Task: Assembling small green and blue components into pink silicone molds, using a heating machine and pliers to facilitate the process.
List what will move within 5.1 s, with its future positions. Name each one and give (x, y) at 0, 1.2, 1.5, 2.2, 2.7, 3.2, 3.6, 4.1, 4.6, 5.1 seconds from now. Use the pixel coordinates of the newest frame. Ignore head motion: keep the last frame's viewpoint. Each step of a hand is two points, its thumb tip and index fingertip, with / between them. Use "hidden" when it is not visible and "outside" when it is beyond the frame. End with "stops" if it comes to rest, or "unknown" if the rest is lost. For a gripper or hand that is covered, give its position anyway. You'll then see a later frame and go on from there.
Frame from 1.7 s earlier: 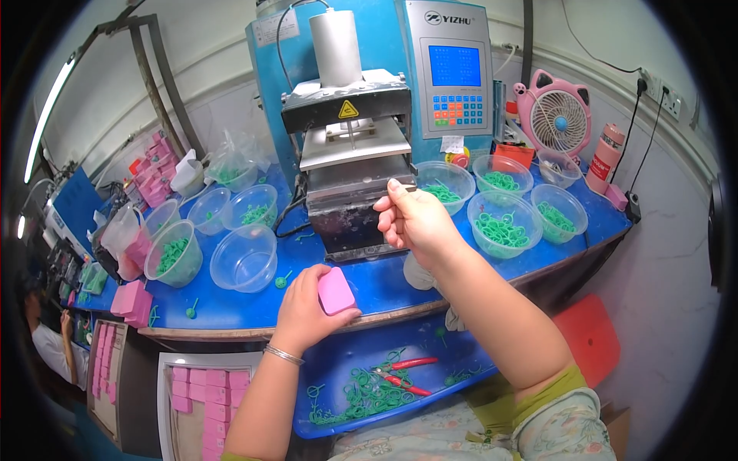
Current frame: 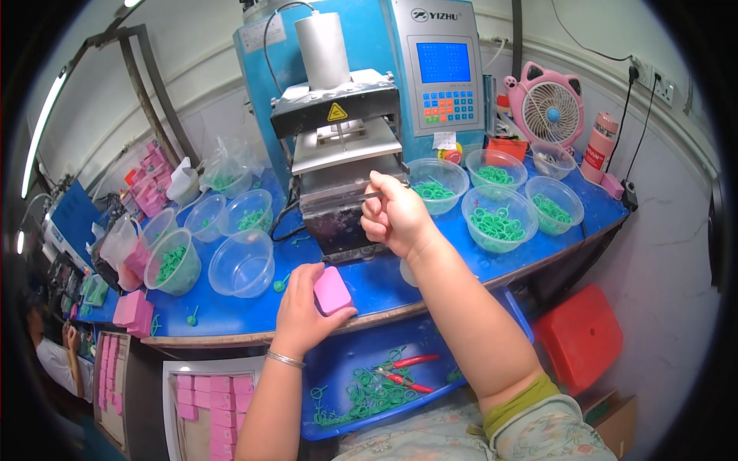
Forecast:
pink silicone mold: (332, 290) (196, 407) (192, 414) (194, 425) hidden hidden hidden hidden hidden hidden
clear plastic plate: hidden (369, 174) (367, 174) (361, 181) (344, 184) stops
left hand: (349, 311)/(320, 267) (207, 400)/(185, 405) (206, 422)/(179, 420) (201, 428)/(188, 430) (202, 415)/(189, 418) (210, 411)/(202, 416) (211, 411)/(200, 408) (209, 412)/(205, 416) stops

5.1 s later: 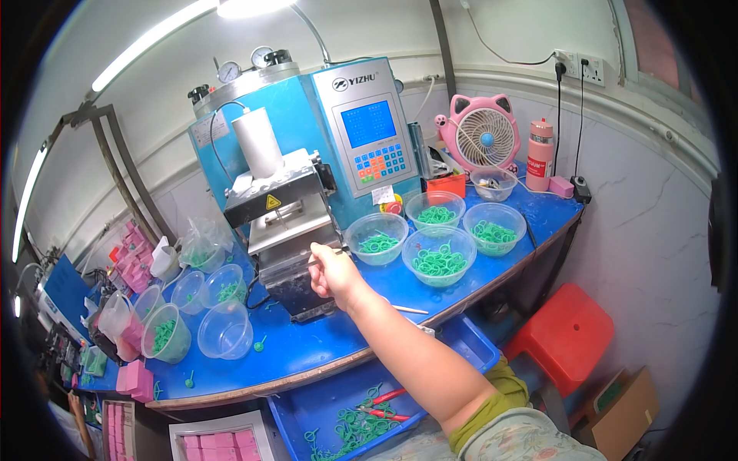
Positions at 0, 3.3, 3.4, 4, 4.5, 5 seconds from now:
pink silicone mold: hidden hidden hidden hidden (298, 273) (313, 415)
clear plastic plate: (292, 256) (292, 256) (292, 256) (293, 259) (315, 313) (336, 408)
left hand: outside outside outside outside outside (332, 435)/(282, 390)
right hand: (313, 242)/(315, 271) (313, 242)/(315, 270) (313, 242)/(315, 270) (315, 246)/(318, 276) (347, 333)/(351, 362) (382, 422)/(404, 441)

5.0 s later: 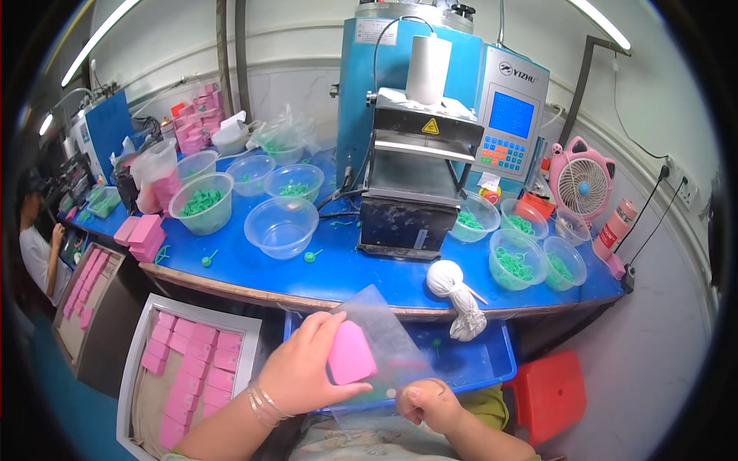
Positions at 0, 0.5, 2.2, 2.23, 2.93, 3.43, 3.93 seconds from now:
pink silicone mold: (349, 353) (248, 354) hidden hidden (146, 376) stops
clear plastic plate: (378, 355) (364, 318) (362, 296) stops
left hand: (356, 382)/(330, 313) (256, 372)/(223, 332) (172, 368)/(148, 356) (172, 367)/(148, 356) (179, 361)/(156, 357) stops
right hand: (410, 388)/(415, 415) (400, 320)/(402, 349) (352, 396)/(362, 396) (351, 396)/(364, 397) (347, 394)/(361, 395) (352, 397)/(366, 397) (351, 396)/(366, 397)

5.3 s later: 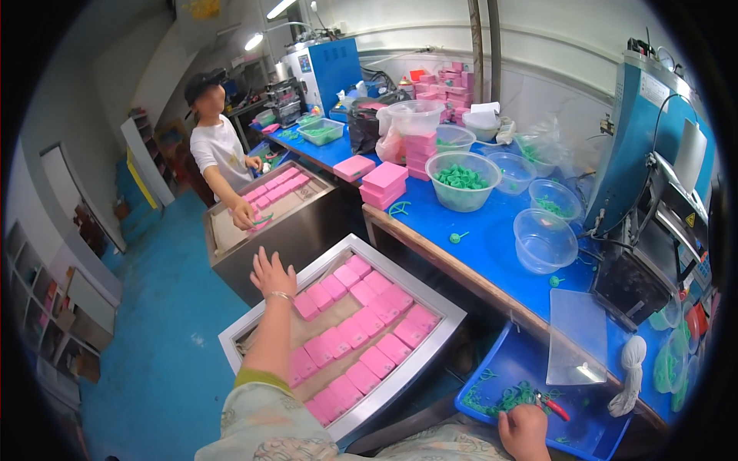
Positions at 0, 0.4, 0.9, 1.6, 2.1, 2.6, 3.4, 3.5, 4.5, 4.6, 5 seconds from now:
green curved piece with spokes: (262, 220) (272, 229) (371, 254) (556, 423) (551, 429) (544, 425) (542, 422) (542, 423) (540, 421) (543, 421) (552, 423)
left hand: (290, 268)/(276, 255) (276, 257)/(270, 235) (361, 273)/(362, 264) (515, 433)/(533, 416) (509, 444)/(527, 429) (511, 442)/(526, 428) (514, 440)/(529, 424) (515, 440)/(529, 425) (519, 430)/(521, 425) (520, 428)/(521, 423) (512, 417)/(518, 408)
right hand: (503, 416)/(512, 422) (504, 414)/(512, 421) (499, 415)/(509, 420) (527, 440)/(534, 426) (523, 444)/(538, 426) (521, 442)/(532, 427) (521, 437)/(528, 424) (520, 436)/(525, 425) (513, 445)/(511, 446) (519, 440)/(514, 443) (537, 436)/(525, 452)

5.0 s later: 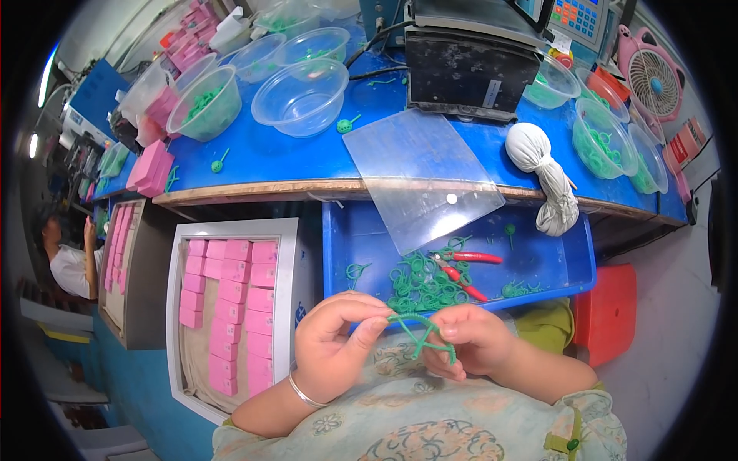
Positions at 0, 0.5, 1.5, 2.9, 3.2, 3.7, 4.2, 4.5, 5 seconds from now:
green curved piece with spokes: (421, 331) (403, 339) (421, 346) (411, 350) (412, 345) (415, 344) (422, 349) (423, 348) (408, 333)
left hand: (383, 324)/(382, 310) (380, 317)/(371, 314) (409, 349)/(412, 333) (405, 358)/(406, 341) (404, 354)/(402, 338) (408, 356)/(402, 340) (407, 356)/(420, 331) (407, 354)/(418, 334) (398, 339)/(400, 320)
right hand: (443, 328)/(444, 354) (426, 349)/(418, 333) (424, 364)/(434, 351) (428, 359)/(433, 338) (432, 354)/(435, 334) (436, 351)/(435, 334) (438, 344)/(449, 346) (438, 342)/(445, 345) (430, 341)/(430, 324)

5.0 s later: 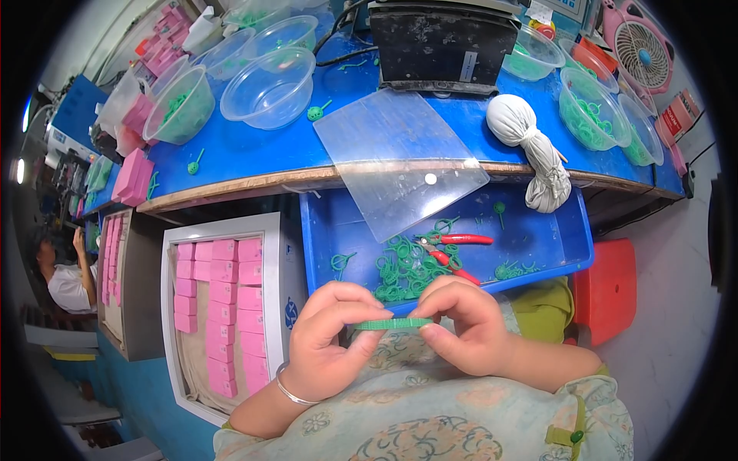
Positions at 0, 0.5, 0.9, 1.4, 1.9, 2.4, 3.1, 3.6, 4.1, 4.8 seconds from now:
green curved piece with spokes: (393, 325) (397, 330) (402, 325) (400, 302) (396, 309) (395, 312) (398, 314) (395, 320) (393, 320) (391, 333)
left hand: (384, 332)/(384, 312) (389, 342)/(387, 321) (387, 338)/(385, 317) (383, 328)/(382, 305) (386, 335)/(381, 307) (385, 332)/(381, 318) (386, 326)/(385, 324) (370, 311)/(384, 312) (366, 309)/(391, 289) (376, 324)/(392, 300)
right hand: (418, 333)/(416, 315) (412, 341)/(410, 319) (416, 338)/(419, 314) (425, 312)/(427, 297) (418, 315)/(427, 315) (417, 323)/(427, 310) (426, 325)/(421, 310) (405, 339)/(400, 356) (410, 338)/(409, 361) (406, 342)/(403, 367)

